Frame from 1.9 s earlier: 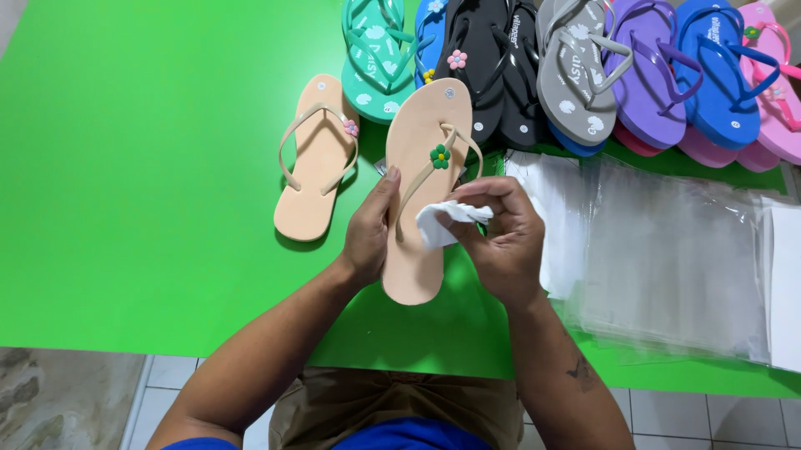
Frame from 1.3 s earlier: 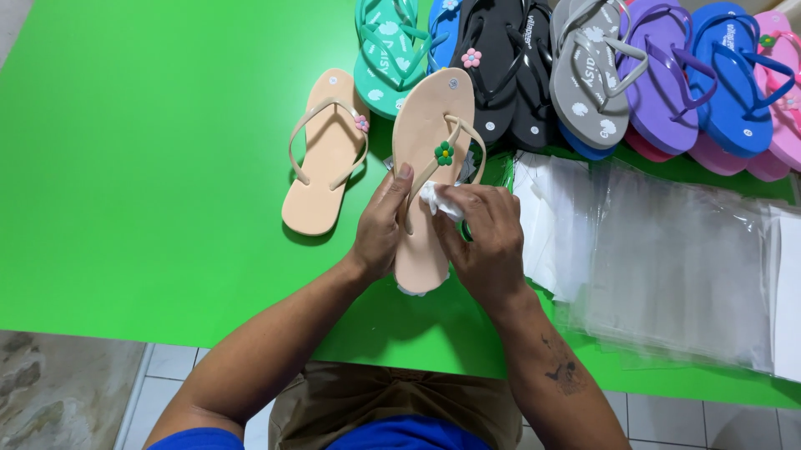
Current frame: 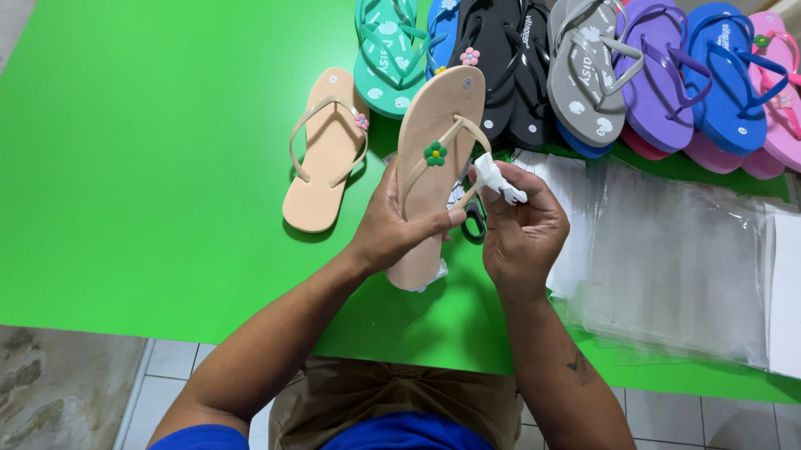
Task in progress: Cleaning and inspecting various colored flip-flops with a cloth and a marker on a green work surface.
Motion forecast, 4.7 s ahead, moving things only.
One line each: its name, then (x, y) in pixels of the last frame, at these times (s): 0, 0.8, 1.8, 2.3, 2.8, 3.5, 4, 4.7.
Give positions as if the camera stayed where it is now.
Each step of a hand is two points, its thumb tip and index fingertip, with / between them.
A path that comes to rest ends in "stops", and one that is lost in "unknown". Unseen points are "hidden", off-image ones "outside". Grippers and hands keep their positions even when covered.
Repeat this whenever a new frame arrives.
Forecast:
beige flip-flop with green flower: (432, 179) (423, 171) (463, 211) (430, 175) (452, 205) (335, 136) (340, 135) (376, 146)
white wiping cloth: (497, 179) (436, 200) (555, 164) (473, 191) (509, 168) (396, 232) (428, 201) (446, 215)
left hand: (467, 217)/(443, 159) (419, 206)/(422, 157) (446, 258)/(472, 209) (436, 222)/(442, 173) (446, 252)/(465, 209) (301, 184)/(355, 135) (302, 169)/(376, 136) (368, 131)/(363, 124)
right hand: (489, 186)/(499, 168) (431, 205)/(438, 185) (551, 166)/(567, 150) (467, 196)/(476, 175) (498, 165)/(511, 152) (394, 234)/(394, 218) (427, 206)/(429, 188) (435, 219)/(438, 199)

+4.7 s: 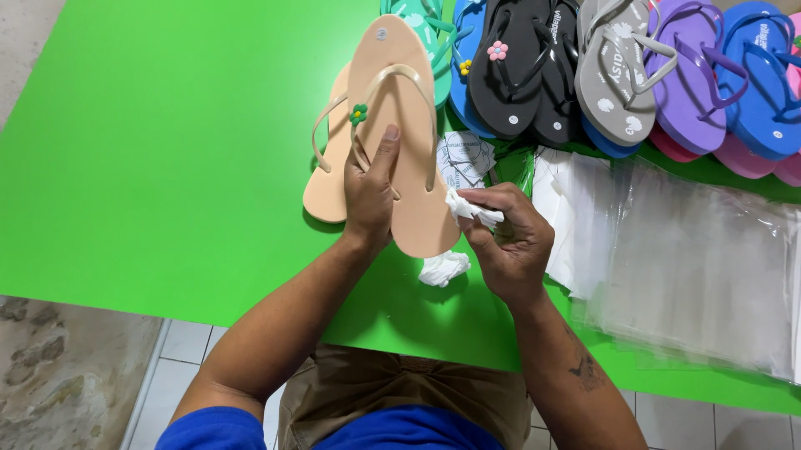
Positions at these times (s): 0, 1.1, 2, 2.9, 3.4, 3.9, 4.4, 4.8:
beige flip-flop with green flower: (402, 138) (475, 209) (451, 202) (378, 145) (363, 126) (376, 134) (376, 132) (301, 138)
white wiping cloth: (472, 209) (611, 159) (506, 182) (411, 255) (439, 223) (434, 208) (485, 183) (481, 184)
left hand: (395, 122)/(389, 115) (489, 236)/(499, 197) (458, 174)/(454, 129) (396, 121)/(390, 89) (361, 134)/(391, 109) (363, 141)/(418, 116) (334, 129)/(399, 109) (279, 124)/(269, 105)
right hand: (461, 212)/(464, 192) (602, 164)/(621, 146) (500, 185)/(508, 160) (409, 258)/(400, 244) (442, 228)/(437, 215) (434, 212)/(431, 197) (484, 180)/(481, 167) (480, 183)/(479, 170)

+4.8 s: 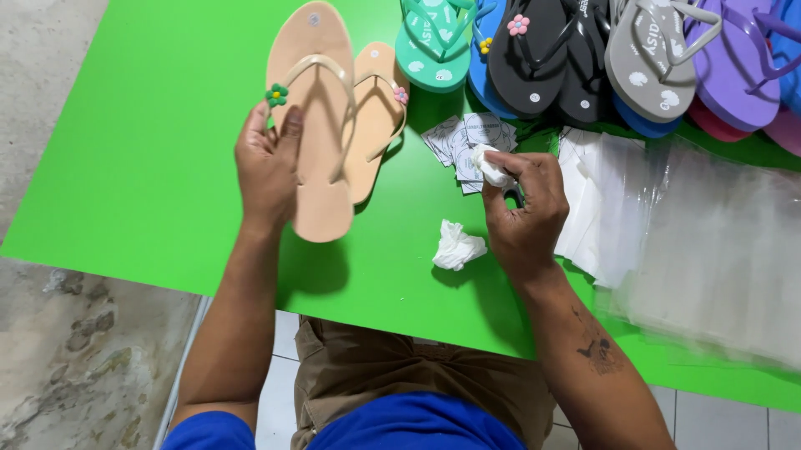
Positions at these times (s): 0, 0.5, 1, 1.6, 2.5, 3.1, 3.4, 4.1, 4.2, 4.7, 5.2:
beige flip-flop with green flower: (315, 122) (280, 156) stops
beige flip-flop with pink flower: (373, 121) (373, 121) (369, 123) (378, 152) (410, 129) (444, 121) (421, 130) (442, 173) (442, 174) stops
white wiping cloth: (492, 166) (491, 166) (422, 232) (431, 221) (468, 176) (495, 179) (510, 168) (447, 161) (449, 151) (516, 71) (453, 130)
left hand: (294, 108)/(285, 91) (283, 132)/(227, 102) (397, 133)/(365, 79) (395, 147)/(363, 106) (395, 118)/(367, 145) (438, 108)/(446, 65) (387, 76)/(459, 99) (475, 189)/(471, 132) (470, 188)/(471, 138) (483, 193)/(481, 153) (482, 199)/(480, 161)
right hand: (491, 165)/(490, 152) (491, 163)/(490, 149) (429, 243)/(412, 228) (438, 225)/(424, 218) (465, 184)/(467, 168) (469, 177)/(481, 161) (489, 168)/(509, 154) (451, 164)/(441, 152) (454, 148)/(443, 141) (505, 61)/(509, 65) (441, 126)/(451, 120)

